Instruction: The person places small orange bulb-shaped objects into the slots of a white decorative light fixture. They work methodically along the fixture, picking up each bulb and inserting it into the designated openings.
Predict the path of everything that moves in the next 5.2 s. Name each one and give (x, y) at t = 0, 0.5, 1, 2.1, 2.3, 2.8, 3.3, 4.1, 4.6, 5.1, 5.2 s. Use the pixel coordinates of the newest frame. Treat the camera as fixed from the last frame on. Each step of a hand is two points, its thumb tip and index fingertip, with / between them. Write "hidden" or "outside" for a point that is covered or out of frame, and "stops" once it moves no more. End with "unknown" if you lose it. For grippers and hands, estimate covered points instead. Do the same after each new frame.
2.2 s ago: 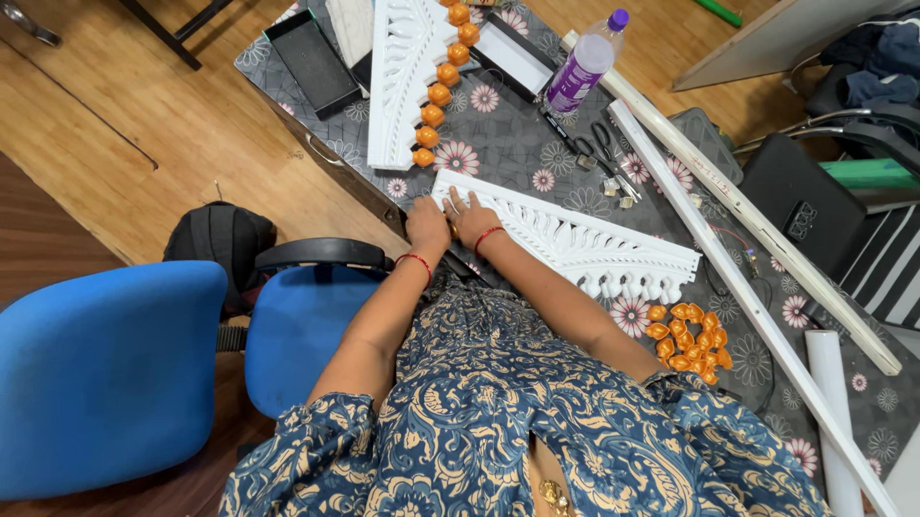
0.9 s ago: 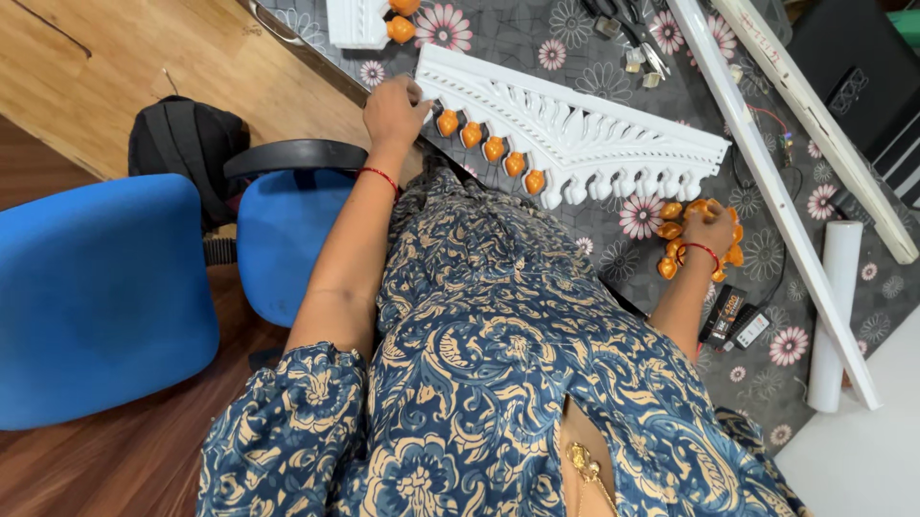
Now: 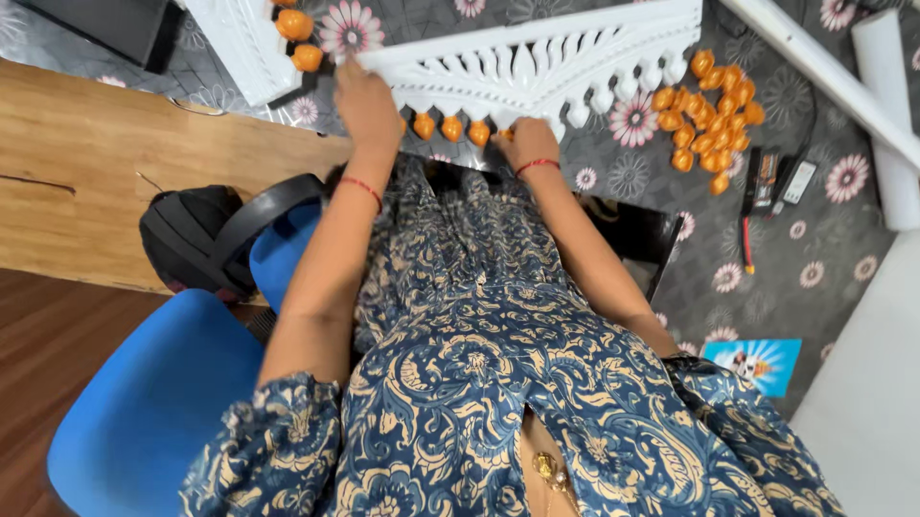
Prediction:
white carved decorative panel: (532, 72) (519, 75) (512, 77) (515, 86) (507, 88) stops
small orange bulb: (503, 138) (500, 140) (495, 138) (500, 165) hidden hidden hidden hidden hidden hidden hidden
small orange bulb: (479, 132) (479, 132) (479, 132) (479, 132) (488, 134) (483, 134) (478, 134) (552, 169) hidden hidden hidden
left hand: (381, 78)/(374, 58) (441, 79)/(480, 43) (426, 114)/(480, 44) (426, 121)/(473, 55) stops
right hand: (490, 135)/(513, 136) (488, 141)/(510, 138) (494, 139)/(504, 140) (509, 144)/(503, 157) (476, 147)/(494, 147) (482, 141)/(486, 145) (469, 149)/(489, 143) (540, 164)/(541, 167) unknown

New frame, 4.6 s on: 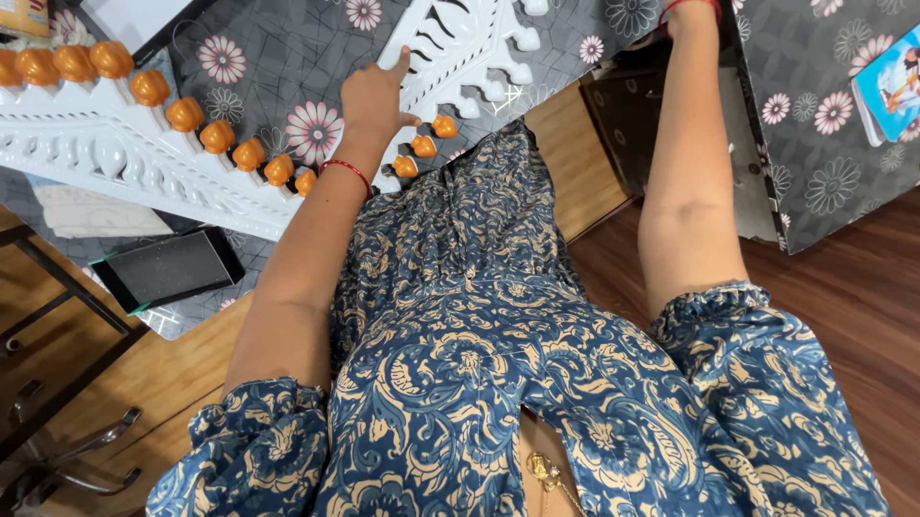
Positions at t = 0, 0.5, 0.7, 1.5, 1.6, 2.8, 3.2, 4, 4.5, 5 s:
small orange bulb: (444, 126) (444, 126) (444, 126) (435, 125) hidden hidden hidden (453, 159) hidden hidden
small orange bulb: (424, 146) (424, 146) (424, 146) (424, 146) (424, 146) (424, 137) (429, 145) (445, 146) hidden hidden
small orange bulb: (405, 167) (405, 167) (405, 167) (405, 167) (405, 167) (405, 167) (405, 167) (405, 167) (391, 148) (400, 147)
left hand: (418, 128)/(404, 47) (416, 131)/(403, 48) (415, 128)/(402, 44) (418, 115)/(373, 55) (417, 113)/(370, 57) (423, 105)/(377, 52) (428, 111)/(384, 64) (416, 102)/(371, 81) (415, 97)/(364, 57) (423, 94)/(376, 60)

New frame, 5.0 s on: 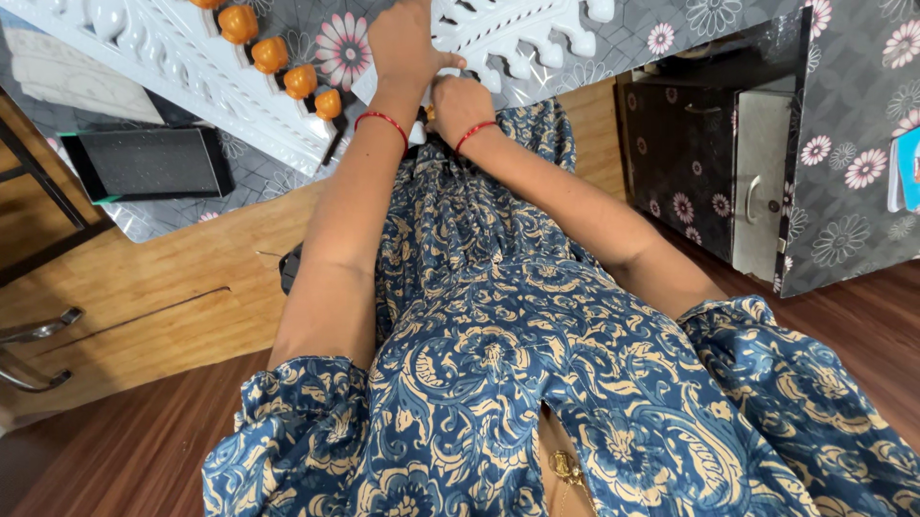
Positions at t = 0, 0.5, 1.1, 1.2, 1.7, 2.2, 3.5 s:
white carved decorative panel: (503, 17) (503, 17) outside outside outside outside outside
white carved panel with orange bulbs: (137, 22) (137, 22) (137, 22) (137, 22) (137, 22) (137, 22) (158, 42)
small orange bulb: hidden hidden (627, 79) (656, 62) hidden hidden hidden
small orange bulb: hidden hidden (636, 51) (671, 43) hidden hidden hidden
small orange bulb: (430, 113) (514, 80) (639, 30) (684, 23) hidden hidden hidden
left hand: (463, 63)/(423, 13) (448, 64)/(408, 26) (441, 72)/outside (438, 75)/(403, 2) (412, 86)/(367, 19) (383, 168)/(371, 162) (209, 101)/(246, 121)
right hand: (432, 127)/(441, 92) (417, 123)/(420, 112) (652, 14)/(622, 19) (699, 8)/(672, 7) outside outside outside

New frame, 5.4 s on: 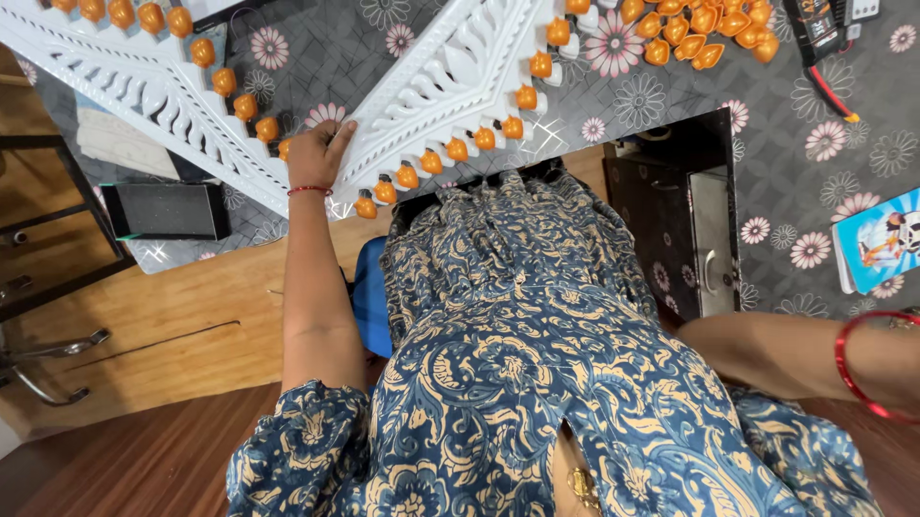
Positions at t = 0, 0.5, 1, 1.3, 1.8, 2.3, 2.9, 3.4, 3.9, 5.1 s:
white carved decorative panel: (460, 79) (481, 72) (487, 83) (493, 87) (482, 88) stops
small orange bulb: (512, 128) (512, 128) (512, 128) (555, 132) (546, 120) (542, 117) (533, 120) (588, 115) hidden hidden
small orange bulb: (526, 98) (526, 98) (526, 98) (526, 98) (526, 98) (526, 98) (526, 98) (526, 98) (526, 98) (584, 117)
left hand: (354, 125)/(338, 146) (378, 119)/(362, 113) (412, 145)/(382, 114) (439, 174)/(402, 103) (431, 162)/(406, 86) (427, 157)/(400, 79) (418, 160)/(389, 80) (399, 168)/(371, 93) (463, 135)/(442, 89) (479, 152)/(480, 65)

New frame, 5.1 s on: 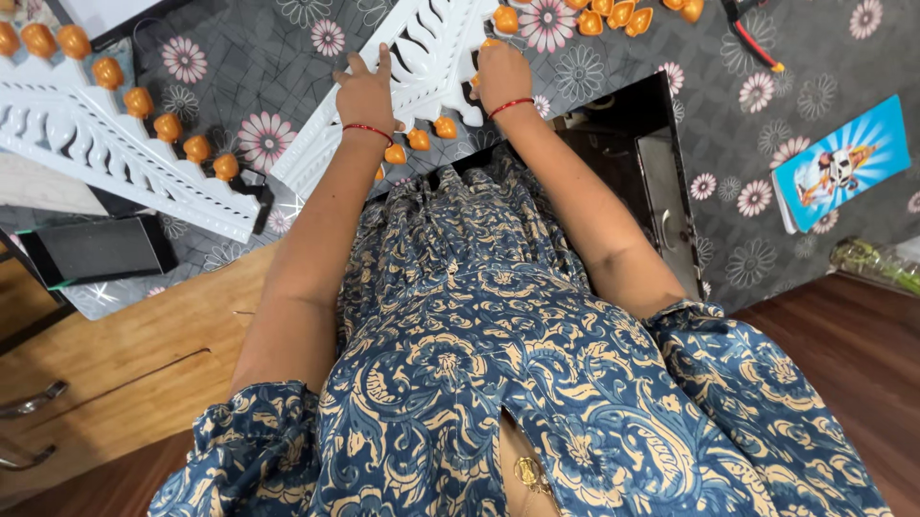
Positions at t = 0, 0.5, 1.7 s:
right hand: (471, 94)/(486, 67) (485, 84)/(485, 84) (500, 93)/(502, 94)

